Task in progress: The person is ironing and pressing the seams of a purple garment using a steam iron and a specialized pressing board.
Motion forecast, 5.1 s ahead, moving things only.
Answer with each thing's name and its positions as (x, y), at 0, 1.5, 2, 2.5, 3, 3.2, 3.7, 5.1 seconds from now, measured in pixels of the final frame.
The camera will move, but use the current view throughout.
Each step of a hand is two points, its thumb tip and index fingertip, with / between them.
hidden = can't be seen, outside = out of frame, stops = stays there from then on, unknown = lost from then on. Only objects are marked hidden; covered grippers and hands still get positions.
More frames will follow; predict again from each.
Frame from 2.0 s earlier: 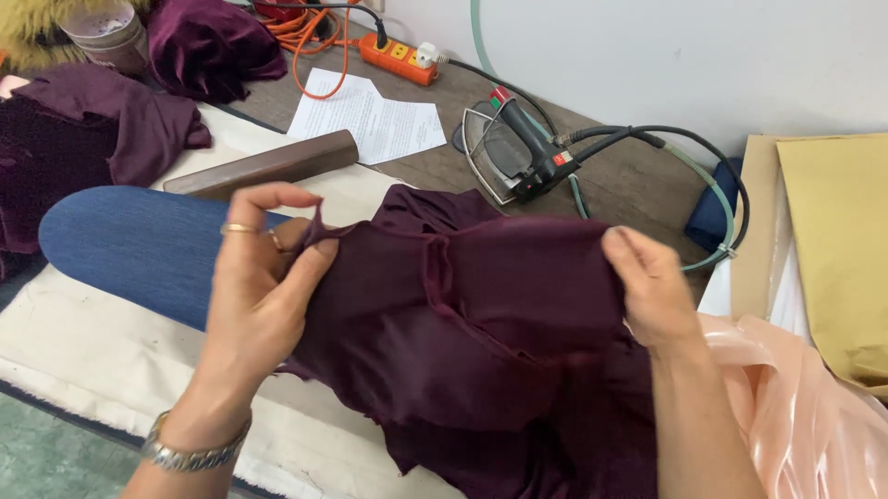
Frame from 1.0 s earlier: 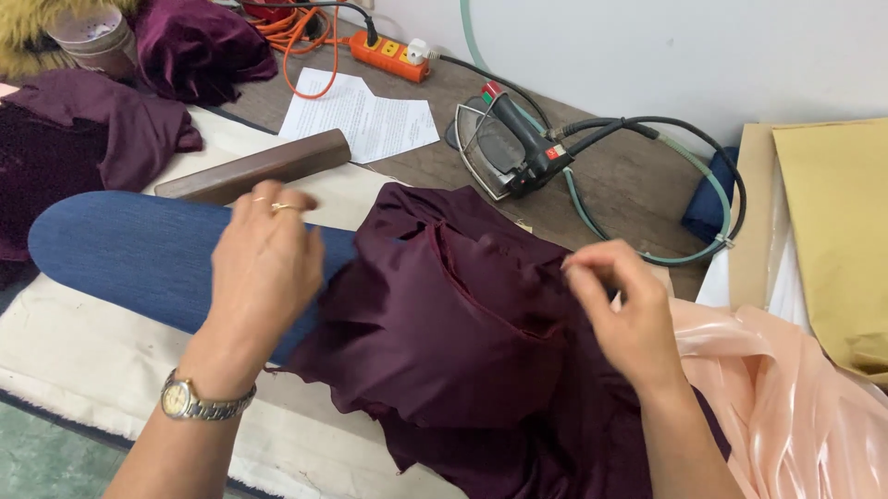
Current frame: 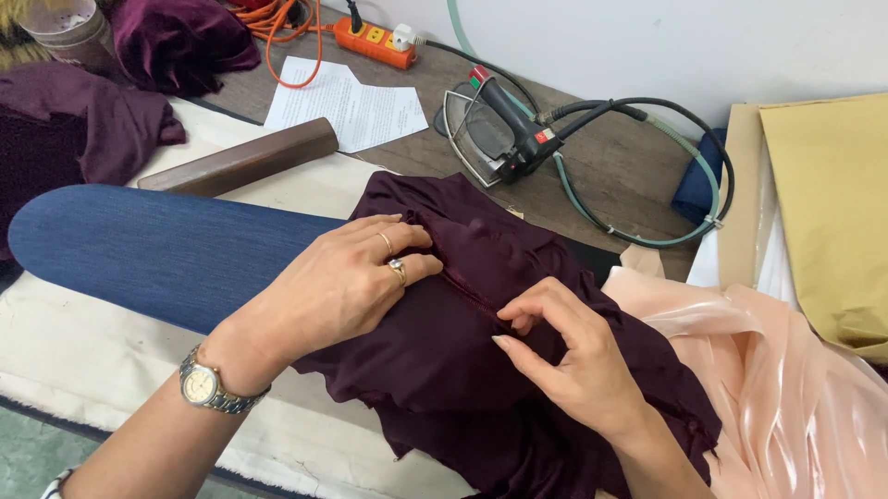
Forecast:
purple satin garment: (479, 340) (479, 350) (480, 349) (475, 352) (472, 349) (474, 346) (511, 314) (502, 353)
steam iron: (495, 130) (495, 130) (495, 130) (495, 130) (495, 130) (495, 130) (495, 130) (702, 277)
left hand: (410, 266)/(438, 260) (469, 300)/(445, 294) (447, 285)/(435, 303) (433, 335)/(453, 288) (430, 331)/(450, 266) (428, 330)/(451, 267) (429, 326)/(471, 268) (421, 325)/(471, 289)
right hand: (498, 337)/(502, 322) (499, 321)/(493, 320) (488, 326)/(492, 326) (495, 316)/(497, 311) (500, 319)/(467, 301) (511, 323)/(477, 303) (596, 183)/(568, 174) (740, 196)/(759, 255)

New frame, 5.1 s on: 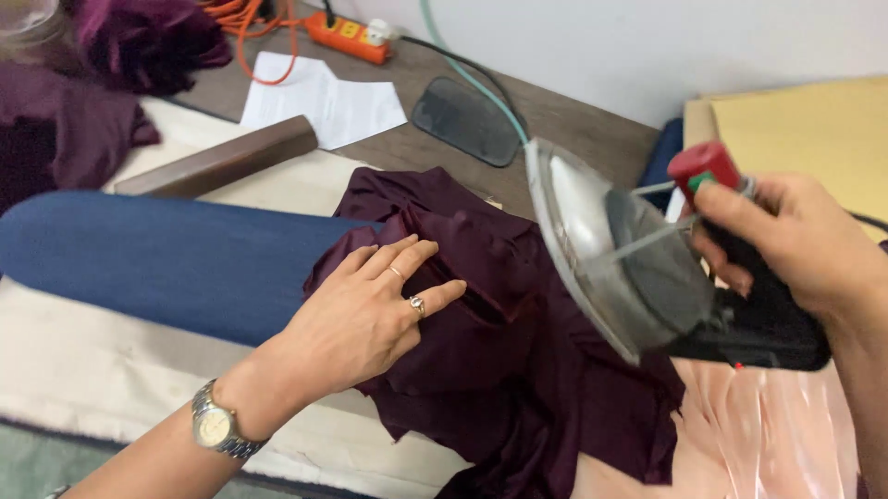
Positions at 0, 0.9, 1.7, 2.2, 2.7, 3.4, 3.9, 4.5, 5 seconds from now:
purple satin garment: (493, 340) (419, 323) (429, 317) (416, 308) (414, 307) (443, 343) stops
steam iron: (666, 263) (530, 383) (590, 424) (504, 356) (492, 319) (482, 218) (499, 271) (618, 414) (659, 270)
dark wooden clapper block: (218, 161) (218, 161) (218, 161) (218, 161) (218, 161) (209, 164) (237, 177) (292, 130) (496, 300)
left hand: (418, 318)/(463, 283) (431, 245)/(421, 225) (438, 239)/(403, 228) (434, 232)/(412, 232) (431, 223)/(403, 231) (264, 152)/(256, 139) (218, 211)/(213, 179) (244, 158)/(252, 105) (395, 261)/(453, 223)
right hand: (696, 190)/(713, 241) (544, 341)/(561, 270) (629, 389)/(649, 414) (523, 318)/(540, 297) (501, 267)/(532, 285) (424, 149)/(515, 169) (463, 204)/(544, 233) (612, 357)/(623, 340) (667, 201)/(707, 251)

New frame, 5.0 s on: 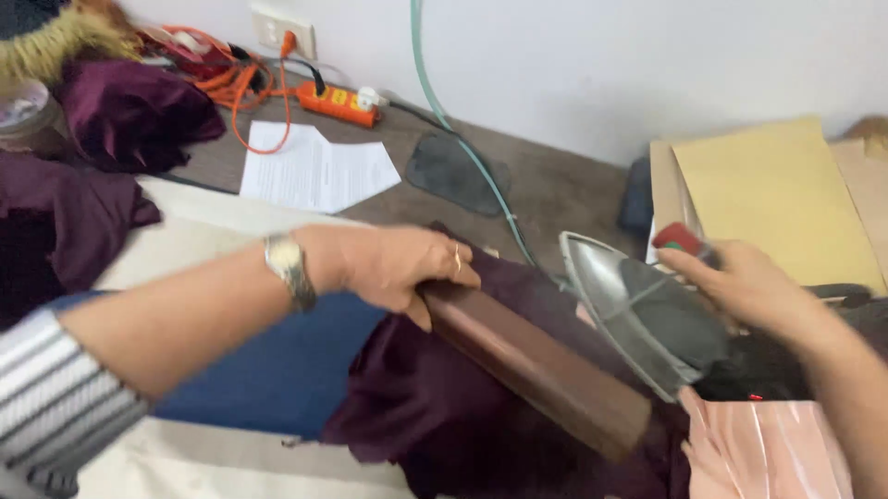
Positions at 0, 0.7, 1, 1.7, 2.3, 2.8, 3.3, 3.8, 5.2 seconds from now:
purple satin garment: (472, 402) (472, 402) (472, 402) (472, 402) (528, 395) (501, 395) (563, 415) (476, 386) (503, 401)
steam iron: (659, 316) (445, 187) (442, 186) (460, 186) stops
dark wooden clapper block: (527, 363) (207, 251) (206, 248) (233, 252) stops
left hand: (427, 332)/(477, 290) (193, 278)/(193, 238) (184, 271)/(194, 237) (436, 285)/(435, 309) (442, 309)/(434, 314) (387, 326)/(381, 338) (431, 379)/(411, 414) (364, 307)/(358, 324) (413, 362)/(426, 341)
right hand: (658, 254)/(697, 296) (425, 147)/(450, 169) (421, 146)/(455, 142) (534, 290)/(506, 307) (585, 280)/(586, 284) (530, 252)/(537, 263) (638, 267)/(636, 279) (522, 278)/(520, 262) (560, 353)/(547, 339)

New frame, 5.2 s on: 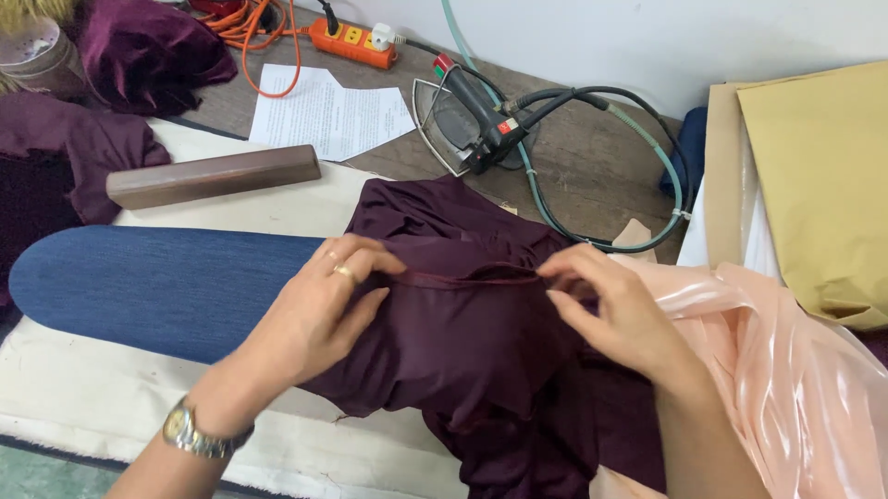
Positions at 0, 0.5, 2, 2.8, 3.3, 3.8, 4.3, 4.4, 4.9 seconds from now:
left hand: (382, 291)/(397, 271) (366, 290)/(376, 281) (421, 325)/(426, 315) (407, 248)/(399, 253) (429, 262)/(418, 252) (427, 294)/(424, 284) (415, 277)/(418, 268) (397, 280)/(413, 274) (423, 334)/(444, 290)
right hand: (553, 297)/(539, 281) (530, 287)/(515, 269) (529, 262)/(522, 268) (483, 233)/(484, 233) (478, 247)/(474, 257) (486, 259)/(483, 250) (496, 261)/(490, 256) (505, 253)/(492, 250) (501, 291)/(477, 286)

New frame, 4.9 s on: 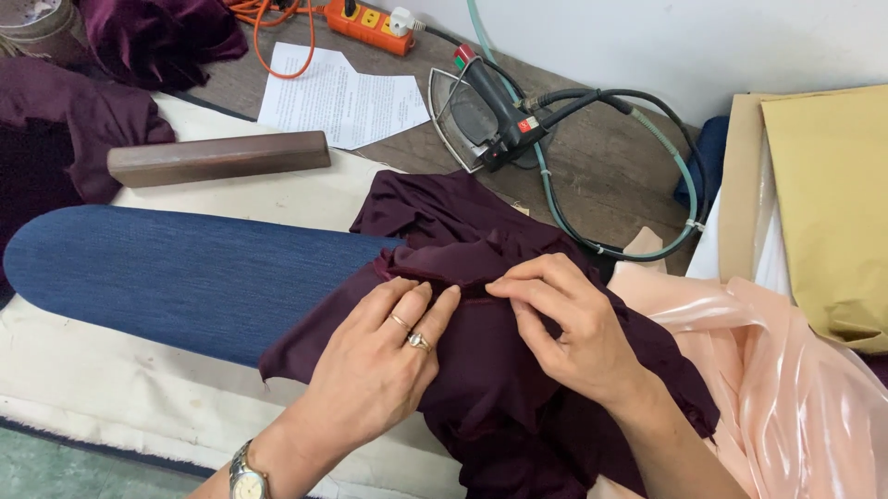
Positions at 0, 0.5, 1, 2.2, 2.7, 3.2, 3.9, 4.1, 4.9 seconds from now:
purple satin garment: (486, 347) (486, 346) (490, 341) (498, 282) (475, 255) (491, 316) (451, 375) (441, 377) (437, 367)
steam iron: (481, 114) (481, 114) (481, 114) (481, 114) (483, 123) (588, 173) (614, 356) (598, 345) (636, 371)
left hand: (430, 333)/(455, 289) (444, 340)/(467, 294) (457, 343)/(468, 278) (451, 328)/(465, 284) (457, 294)/(472, 285) (455, 341)/(463, 286) (414, 330)/(428, 284) (411, 333)/(426, 285) (384, 301)/(409, 281)
right hand: (514, 295)/(490, 288) (511, 307)/(477, 291) (536, 310)/(500, 298) (539, 124)/(530, 103) (461, 83)/(477, 106) (590, 108)/(650, 159) (641, 327)/(670, 335) (615, 303)/(658, 326) (645, 320)/(710, 348)

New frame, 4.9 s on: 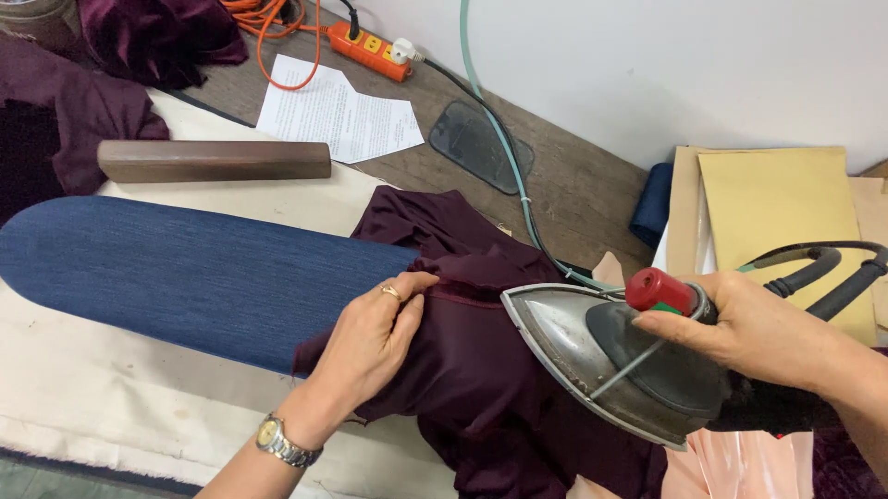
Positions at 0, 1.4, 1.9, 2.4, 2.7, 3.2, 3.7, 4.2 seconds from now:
purple satin garment: (479, 353) (435, 327) (439, 333) (451, 333) (448, 334) (445, 337) (442, 322) (442, 322)
steam iron: (638, 358) (556, 347) (575, 352) (609, 371) (653, 381) (562, 344) (528, 287) (594, 316)
left hand: (418, 298)/(436, 282) (388, 287)/(422, 277) (394, 292)/(420, 275) (396, 299)/(422, 283) (396, 300)/(425, 269) (403, 303)/(426, 269) (253, 178)/(244, 150) (232, 180)/(231, 156)
right hand: (637, 319)/(689, 341) (557, 299)/(598, 330) (571, 294)/(652, 330) (620, 303)/(693, 353) (694, 320)/(768, 394) (576, 313)/(599, 333) (525, 225)/(603, 246) (610, 247)/(669, 303)

